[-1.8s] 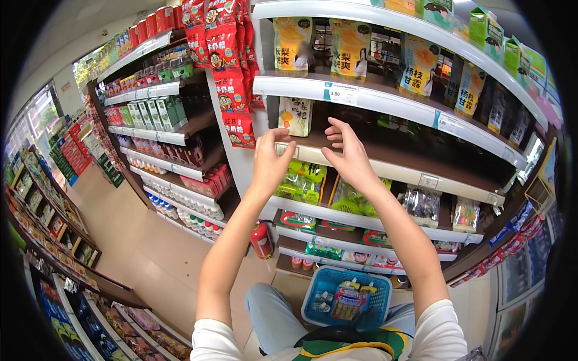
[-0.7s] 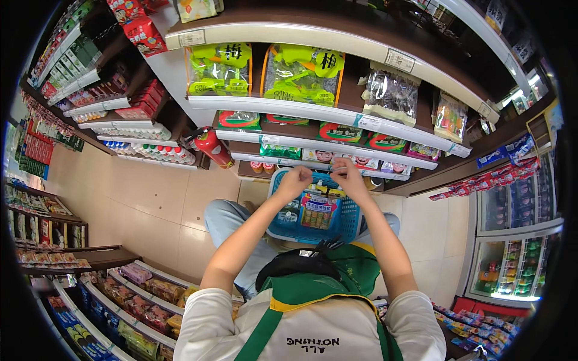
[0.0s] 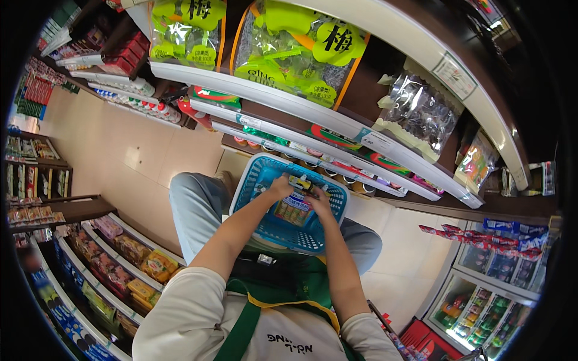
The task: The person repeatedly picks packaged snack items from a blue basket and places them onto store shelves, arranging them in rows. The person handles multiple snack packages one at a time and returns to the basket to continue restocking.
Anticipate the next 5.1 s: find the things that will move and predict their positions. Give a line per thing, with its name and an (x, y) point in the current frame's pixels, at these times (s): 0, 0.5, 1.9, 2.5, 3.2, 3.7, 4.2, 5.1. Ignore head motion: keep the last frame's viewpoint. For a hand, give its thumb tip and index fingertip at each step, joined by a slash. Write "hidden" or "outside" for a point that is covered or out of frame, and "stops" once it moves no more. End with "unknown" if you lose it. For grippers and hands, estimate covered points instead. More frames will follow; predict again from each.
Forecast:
yellow and white spouted drink pouch: (299, 183) (300, 185) (303, 183) (311, 179) (300, 169) (258, 71) outside outside
left hand: (290, 187)/(287, 174) (296, 190)/(290, 178) (282, 188)/(293, 172) (272, 187)/(287, 157) (211, 170)/(211, 73) (212, 115)/(211, 6) outside outside
right hand: (304, 197)/(314, 188) (300, 195)/(309, 187) (320, 194)/(319, 183) (341, 187)/(341, 167) (318, 216)/(394, 103) (256, 132)/(347, 16) outside outside

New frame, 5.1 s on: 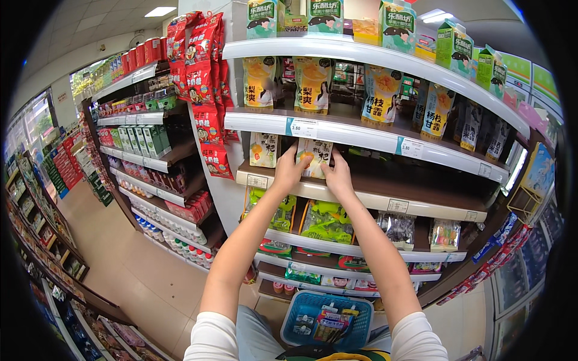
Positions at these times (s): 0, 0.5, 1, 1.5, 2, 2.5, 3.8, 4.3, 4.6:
left hand: (310, 158)/(301, 150) (305, 164)/(294, 147) (303, 165)/(291, 146) (307, 165)/(289, 144) (317, 191)/(295, 163) (332, 234)/(317, 206) (345, 302)/(338, 293) (342, 317)/(338, 312) (341, 319)/(336, 314)
right hand: (322, 163)/(327, 150) (318, 167)/(329, 147) (315, 168)/(328, 153) (311, 165)/(330, 149) (325, 185)/(349, 156) (339, 234)/(362, 201) (359, 302)/(373, 288) (354, 318)/(363, 313) (351, 321)/(357, 318)

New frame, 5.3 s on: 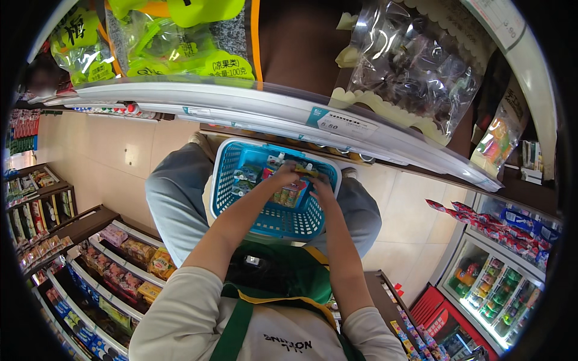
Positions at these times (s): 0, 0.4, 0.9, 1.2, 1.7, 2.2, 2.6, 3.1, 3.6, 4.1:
yellow and white spouted drink pouch: (306, 172) (307, 176) (309, 187) (306, 208) (286, 331) outside (241, 352) (64, 118) hidden hidden
left hand: (298, 179)/(298, 163) (296, 183)/(295, 165) (285, 195)/(293, 173) (277, 209)/(286, 186) (237, 301)/(217, 252) outside/(111, 306) (239, 315)/(203, 183) (145, 241)/(149, 36) unknown
right hand: (309, 177)/(316, 172) (312, 181)/(319, 175) (320, 193)/(327, 186) (322, 210)/(333, 201) (323, 301)/(368, 284) (262, 345)/(377, 273) (253, 348)/(411, 243) (257, 274)/(388, 58) unknown

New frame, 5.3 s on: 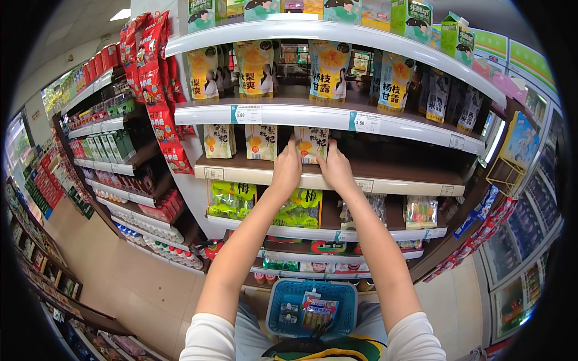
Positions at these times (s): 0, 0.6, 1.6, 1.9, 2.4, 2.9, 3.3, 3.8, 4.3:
left hand: (302, 154)/(293, 136) (297, 154)/(292, 139) (300, 170)/(291, 147) (306, 229)/(297, 205) (290, 279)/(282, 266) (285, 302)/(279, 296) (286, 315)/(279, 308) stops
right hand: (318, 158)/(329, 143) (318, 158)/(329, 145) (322, 171)/(340, 144) (319, 222)/(333, 191) (308, 275)/(317, 254) (302, 302)/(310, 288) (297, 318)/(303, 310) (298, 323)/(301, 316) (295, 321)/(300, 314)

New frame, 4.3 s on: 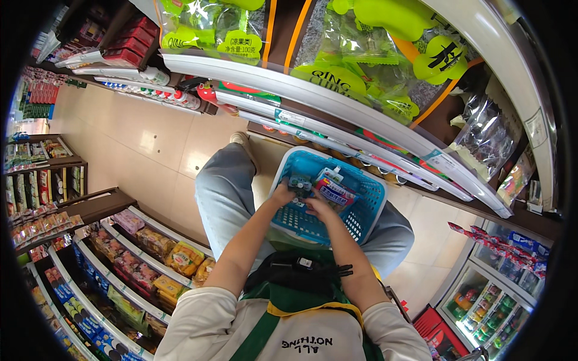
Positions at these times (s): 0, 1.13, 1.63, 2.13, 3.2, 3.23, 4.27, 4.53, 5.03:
blue and green grape drink pouch: (300, 184) (363, 271) (428, 327) (484, 295) hidden hidden hidden hidden hidden
left hand: (295, 193)/(287, 177) (328, 256)/(333, 218) (397, 310)/(440, 274) (454, 278)/(503, 243) unknown
right hand: (302, 200)/(309, 188) (358, 263)/(383, 243) (406, 287)/(467, 260) (472, 280)/(512, 234) unknown

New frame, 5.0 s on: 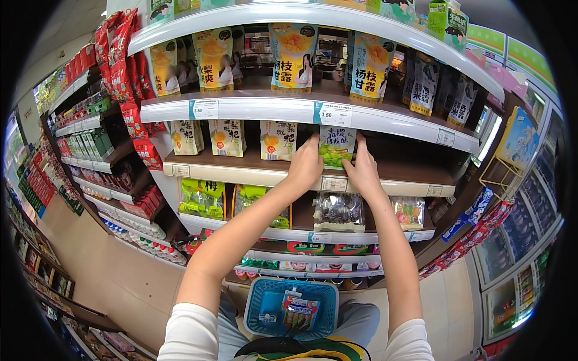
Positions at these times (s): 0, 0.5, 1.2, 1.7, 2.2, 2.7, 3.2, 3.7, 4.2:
left hand: (319, 158)/(315, 134) (325, 158)/(315, 130) (293, 225)/(281, 196) (267, 265)/(259, 246) (258, 298)/(253, 289) (262, 318)/(259, 311) (263, 327)/(260, 321) (262, 330)/(261, 321) (266, 325)/(264, 315)
right hand: (346, 160)/(357, 134) (350, 165)/(363, 135) (321, 222)/(334, 188) (290, 261)/(297, 236) (279, 292)/(283, 275) (279, 319)/(283, 310) (280, 331)/(284, 323) (278, 333)/(281, 324) (281, 329)/(283, 319)

